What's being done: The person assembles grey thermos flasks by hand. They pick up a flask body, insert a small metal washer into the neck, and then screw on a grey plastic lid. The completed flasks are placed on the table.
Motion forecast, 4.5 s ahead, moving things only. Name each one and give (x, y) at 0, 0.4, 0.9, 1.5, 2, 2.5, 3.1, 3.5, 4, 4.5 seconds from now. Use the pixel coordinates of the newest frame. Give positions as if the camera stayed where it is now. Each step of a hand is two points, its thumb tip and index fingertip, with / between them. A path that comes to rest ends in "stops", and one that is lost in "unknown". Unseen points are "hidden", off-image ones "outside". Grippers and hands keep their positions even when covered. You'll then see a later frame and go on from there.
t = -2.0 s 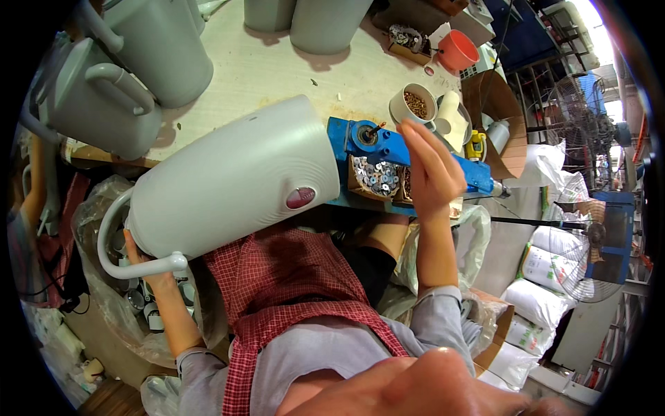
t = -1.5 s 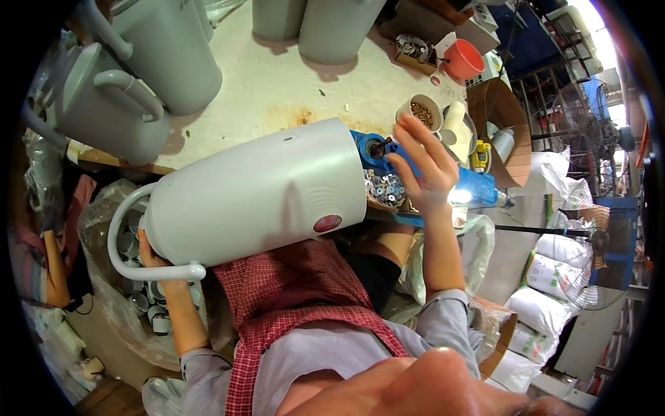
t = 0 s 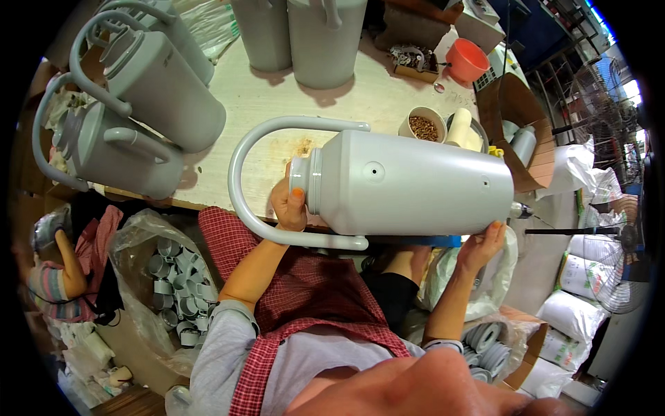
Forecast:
grey thermos flask body: (405, 185) (403, 186) (386, 176) (343, 161) (394, 177) (386, 186) (379, 192) (375, 189) (369, 191) (368, 190)
grey plastic side handle: hidden hidden hidden hidden (510, 268) (437, 200) (396, 163) (405, 160) (396, 164) (398, 163)
left hand: (295, 188)/(307, 198) (290, 190)/(306, 190) (244, 176)/(262, 164) (233, 166)/(251, 152) (279, 157)/(294, 160) (309, 173)/(319, 184) (321, 177)/(320, 187) stops
right hand: (497, 222)/(492, 211) (495, 221)/(490, 209) (463, 226)/(467, 216) (468, 247)/(476, 245) (503, 273)/(517, 264) (449, 174)/(448, 148) (395, 176)/(383, 151) (400, 173)/(389, 147) (399, 177)/(386, 154) (400, 177)/(391, 154)

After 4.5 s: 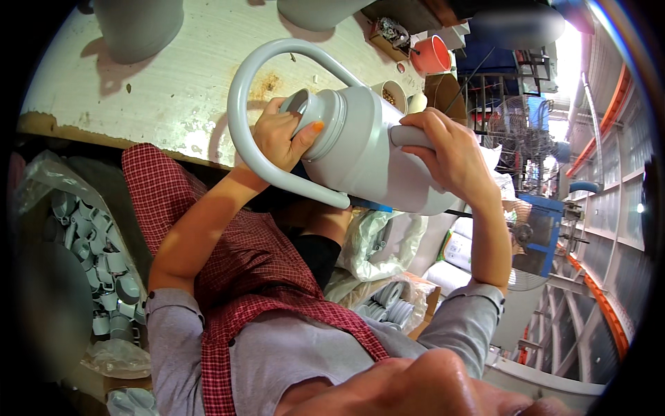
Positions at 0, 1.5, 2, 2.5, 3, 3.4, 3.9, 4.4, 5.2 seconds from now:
grey thermos flask body: (372, 151) (196, 151) (195, 166) (198, 165) (196, 170) (193, 172) (189, 161) (204, 154) (308, 141)
grey plastic side handle: (416, 136) (116, 43) (116, 71) (118, 70) (120, 78) (112, 73) (103, 70) (134, 63) (294, 54)
small copper rivet: hidden hidden (397, 186) (399, 178) (382, 131) (388, 131) (388, 131) (388, 131) hidden
left hand: (322, 125)/(306, 132) (63, 231)/(76, 198) (63, 244)/(75, 208) (62, 248)/(78, 210) (66, 248)/(78, 211) (65, 253)/(77, 214) (65, 252)/(76, 214) (68, 231)/(82, 197) (119, 151)/(150, 129)
right hand: (411, 148)/(413, 126) (370, 180)/(377, 178) (390, 181)/(394, 177) (400, 175)/(403, 174) (382, 132)/(385, 129) (381, 145)/(384, 125) (342, 158)/(342, 150) (403, 145)/(414, 139) (398, 172)/(405, 159)

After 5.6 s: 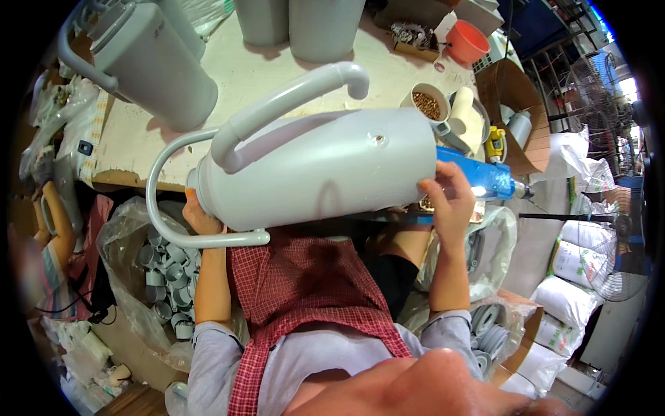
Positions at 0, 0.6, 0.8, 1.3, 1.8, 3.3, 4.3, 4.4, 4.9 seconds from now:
grey thermos flask body: (315, 170) (304, 169) (304, 169) (291, 172) (271, 153) (224, 205) (197, 255) (193, 259) (209, 233)
grey plastic side handle: (286, 99) (290, 96) (287, 96) (282, 99) (263, 86) (140, 166) (136, 181) (130, 188) (147, 217)
round grey plastic base cap: hidden hidden hidden hidden hidden (320, 135) (291, 201) (284, 205) (310, 196)
left hand: (182, 194)/(208, 185) (168, 179)/(198, 185) (167, 178)/(195, 181) (170, 182)/(180, 181) (173, 179)/(186, 172) (148, 261)/(154, 239) (137, 283)/(146, 264) (135, 286)/(143, 268) (118, 315)/(125, 291)
right hand: (421, 183)/(429, 163) (380, 123)/(373, 89) (380, 125)/(373, 90) (372, 139)/(367, 99) (349, 134)/(360, 99) (376, 156)/(354, 126) (296, 296)/(289, 236) (293, 299)/(288, 238) (346, 192)/(283, 105)

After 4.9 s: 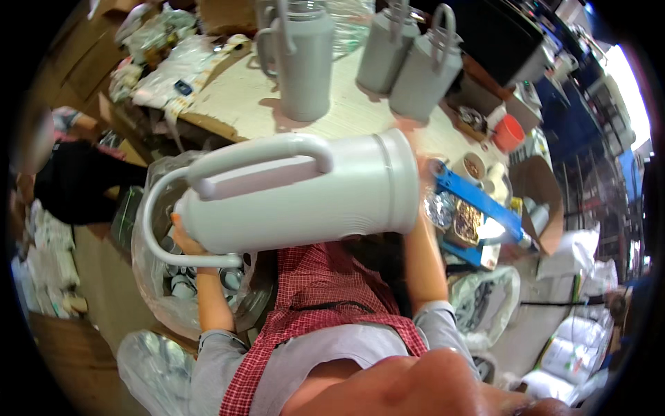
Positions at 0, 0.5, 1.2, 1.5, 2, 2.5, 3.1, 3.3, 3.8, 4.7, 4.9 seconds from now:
grey thermos flask body: (291, 196) (270, 189) (280, 187) (284, 181) (258, 185) (224, 90) (231, 81) stops
grey thermos flask body: (426, 78) (426, 78) (426, 78) (426, 78) (426, 78) (426, 79) (369, 175) (347, 213) (334, 240) (312, 250) (325, 235)
grey plastic side handle: (260, 151) (238, 143) (249, 148) (246, 136) (286, 180) (263, 58) (272, 54) stops
round grey plastic base cap: (401, 181) (366, 173) (370, 176) (373, 177) (347, 166) (252, 134) (247, 125) stops
small copper rivet: hidden hidden hidden hidden hidden hidden hidden hidden hidden (468, 221) (443, 162)
left hand: (164, 215)/(183, 203) (165, 210)/(183, 197) (169, 198)/(190, 188) (172, 196)/(192, 182) (164, 213)/(170, 188) (206, 33)/(194, 43) (298, 186)/(291, 176) (244, 174)/(237, 176) (336, 167)/(339, 161) (255, 188)/(264, 175) (256, 185)/(262, 172)
right hand: (445, 158)/(413, 120) (427, 173)/(403, 132) unknown

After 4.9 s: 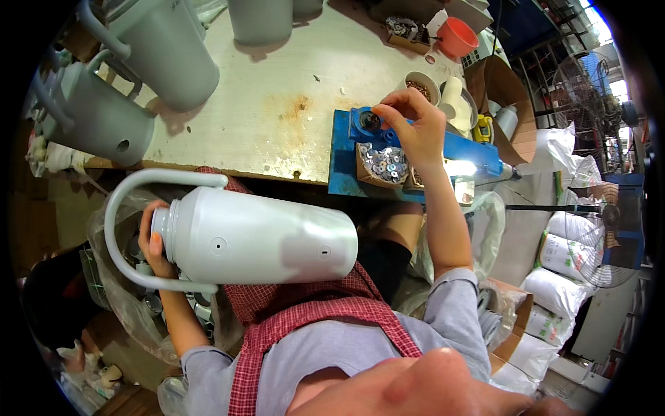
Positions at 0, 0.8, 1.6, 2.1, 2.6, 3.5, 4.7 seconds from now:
grey thermos flask body: (260, 237) (258, 241) (257, 231) (245, 201) (380, 130) (396, 137) (402, 142)
small metal washer: hidden hidden (397, 155) (391, 100) hidden hidden hidden
left hand: (156, 237)/(162, 206) (149, 256)/(154, 234) (155, 249)/(170, 234) (142, 247)/(152, 228) (251, 134)/(270, 126) (271, 118)/(283, 123) (293, 114)/(304, 126)
right hand: (382, 111)/(387, 110) (380, 116)/(382, 106) (402, 157)/(401, 150) (401, 119)/(401, 102) (462, 179)/(466, 166) (463, 182)/(468, 170) (504, 202)/(523, 178)

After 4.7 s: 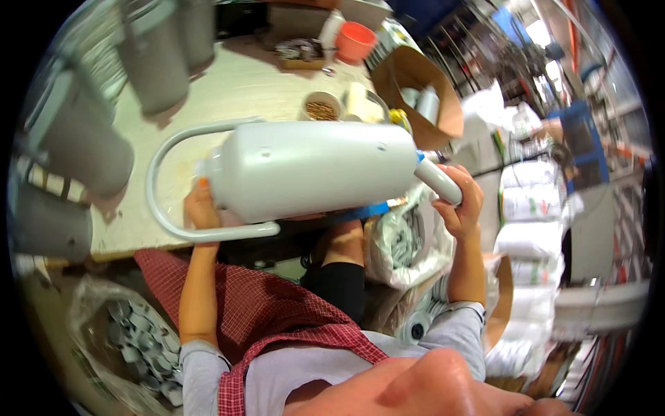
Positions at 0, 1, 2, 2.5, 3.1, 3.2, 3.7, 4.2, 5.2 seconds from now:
grey thermos flask body: (314, 168) (284, 172) (283, 167) (186, 205) (164, 235) (171, 236) (181, 239) (185, 247) (189, 233)
grey plastic side handle: (439, 181) (291, 139) (286, 136) (124, 154) (82, 203) (87, 203) (109, 204) (104, 208) (116, 195)
left hand: (201, 177)/(216, 184) (227, 174)/(231, 190) (221, 179)/(233, 190) (96, 280)/(100, 258) (101, 322)/(107, 302) (103, 320)/(109, 300) (107, 321)/(116, 302) (108, 327)/(112, 303) (109, 315)/(118, 294)
right hand: (428, 199)/(441, 168) (292, 153)/(279, 131) (278, 161)/(288, 128) (349, 204)/(348, 193) (353, 177)/(356, 174) (356, 177)/(357, 173) (282, 154)/(289, 154) (292, 168)/(290, 160) (289, 152)/(282, 146)

